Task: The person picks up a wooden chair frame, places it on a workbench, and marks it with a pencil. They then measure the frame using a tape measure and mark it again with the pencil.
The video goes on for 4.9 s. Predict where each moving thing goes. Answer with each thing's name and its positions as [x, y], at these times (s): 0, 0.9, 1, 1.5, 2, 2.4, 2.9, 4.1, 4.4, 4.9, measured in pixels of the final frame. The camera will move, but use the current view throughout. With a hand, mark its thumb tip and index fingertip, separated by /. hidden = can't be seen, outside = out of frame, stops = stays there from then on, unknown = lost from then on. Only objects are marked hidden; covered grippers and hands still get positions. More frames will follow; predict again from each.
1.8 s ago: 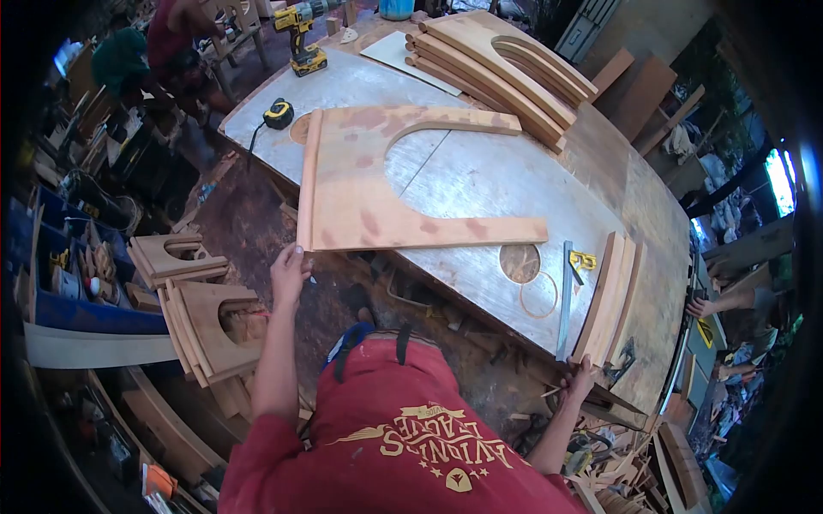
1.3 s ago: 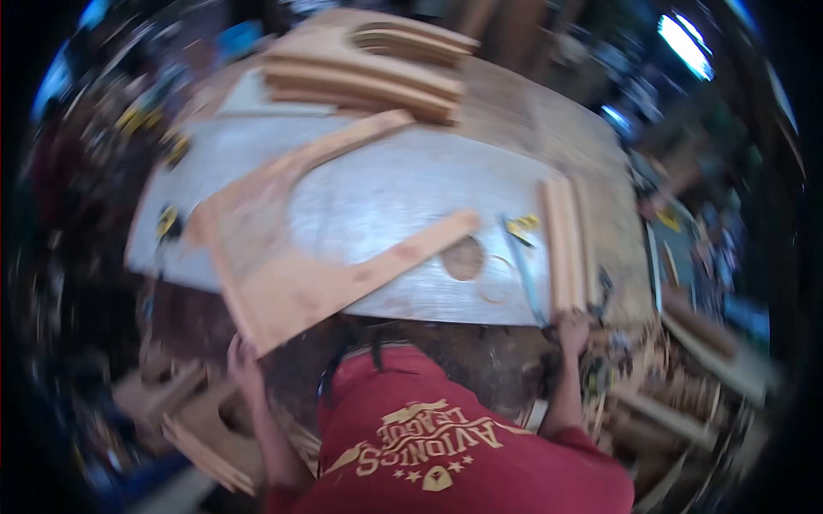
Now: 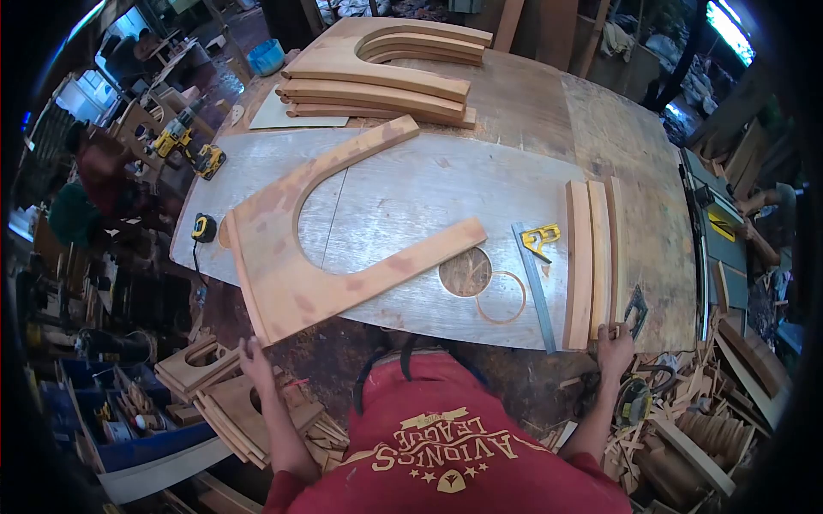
U-shaped wooden chair frame: [280, 251] [288, 259] [288, 259] [288, 259] [288, 259] [288, 259] [288, 259] [288, 259] [292, 248] [297, 256]
black and yellow tape measure: [203, 227] [203, 222] [212, 240] [314, 367] [250, 368] [237, 350] [240, 357] [224, 330] [221, 274] [212, 243]
wooden pencil: hidden [451, 399] hidden hidden hidden hidden hidden [510, 250] [407, 223] [399, 253]
left hand: [252, 339]/[242, 338] [205, 214]/[207, 208] [216, 249]/[214, 224] [307, 399]/[325, 354] [251, 364]/[258, 368] [236, 359]/[245, 351] [251, 341]/[256, 347] [234, 309]/[235, 316] [231, 250]/[231, 257] [223, 226]/[223, 234]
right hand: [606, 328]/[615, 330] [434, 387]/[450, 385] [383, 368]/[395, 363] [324, 375]/[333, 359] [515, 262]/[511, 267] [490, 265]/[490, 275] [490, 235]/[497, 244] [471, 200]/[485, 202] [391, 221]/[411, 216] [387, 252]/[399, 247]

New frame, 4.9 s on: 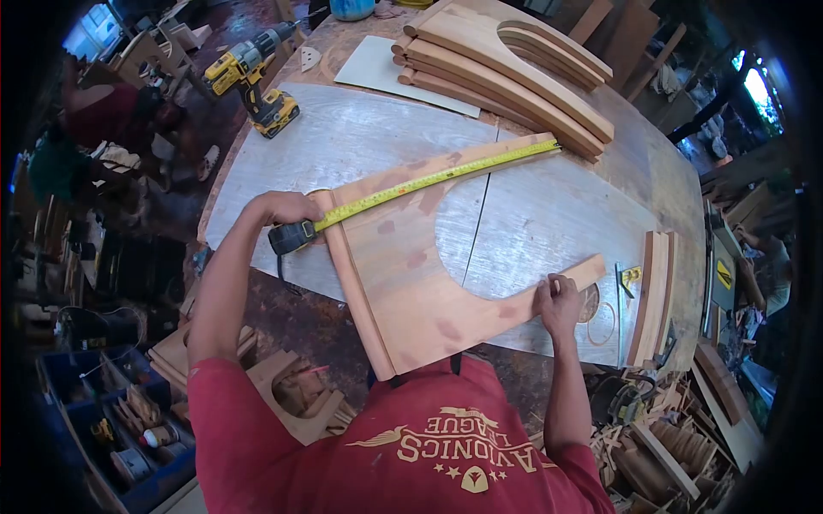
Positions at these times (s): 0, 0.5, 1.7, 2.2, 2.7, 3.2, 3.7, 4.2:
U-shaped wooden chair frame: [411, 263] [412, 262] [402, 270] [404, 268] [402, 271] [392, 265] [401, 265] [412, 258]
black and yellow tape measure: [292, 236] [289, 226] [289, 225] [277, 217] [305, 216] [267, 217] [284, 226] [291, 226]
wooden pencil: [556, 285] [553, 285] [551, 288] [549, 290] [548, 286] [532, 257] [509, 221] [477, 175]
left hand: [323, 218]/[314, 226] [316, 208]/[307, 215] [313, 210]/[311, 225] [291, 198]/[292, 211] [312, 216]/[308, 233] [289, 208]/[282, 210] [306, 211]/[297, 214] [314, 213]/[304, 210]
right hand: [545, 284]/[552, 278] [545, 283]/[551, 277] [549, 295]/[555, 286] [547, 301]/[555, 284] [545, 297]/[553, 281] [542, 294]/[548, 288] [546, 293]/[552, 279] [476, 145]/[453, 164]

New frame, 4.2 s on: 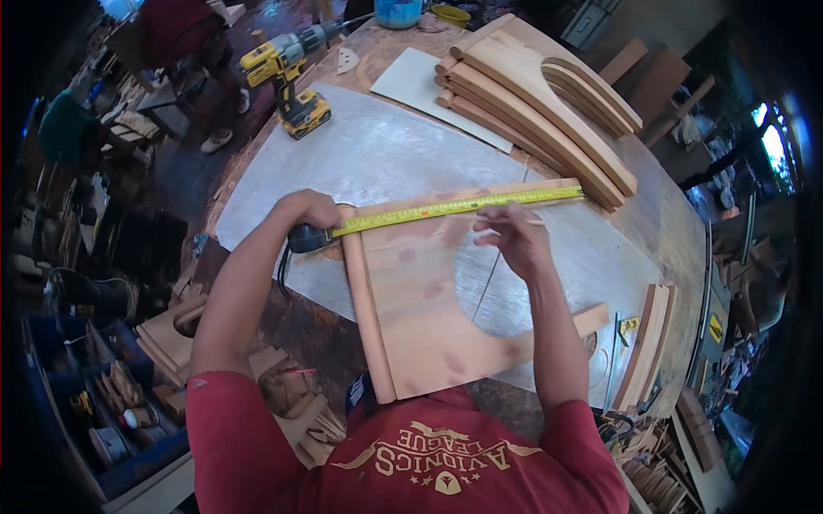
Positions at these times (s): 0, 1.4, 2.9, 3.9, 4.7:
black and yellow tape measure: [310, 238] [306, 236] [306, 235] [306, 235] [330, 323]
wooden pencil: [512, 224] [435, 182] [436, 184] [435, 184] [585, 324]
left hand: [337, 229]/[325, 223] [341, 229]/[331, 233] [340, 228]/[333, 232] [341, 226]/[333, 233] [349, 317]/[360, 287]
right hand: [517, 194]/[490, 208] [402, 204]/[412, 201] [403, 203]/[413, 203] [402, 204]/[412, 202] [573, 295]/[556, 303]

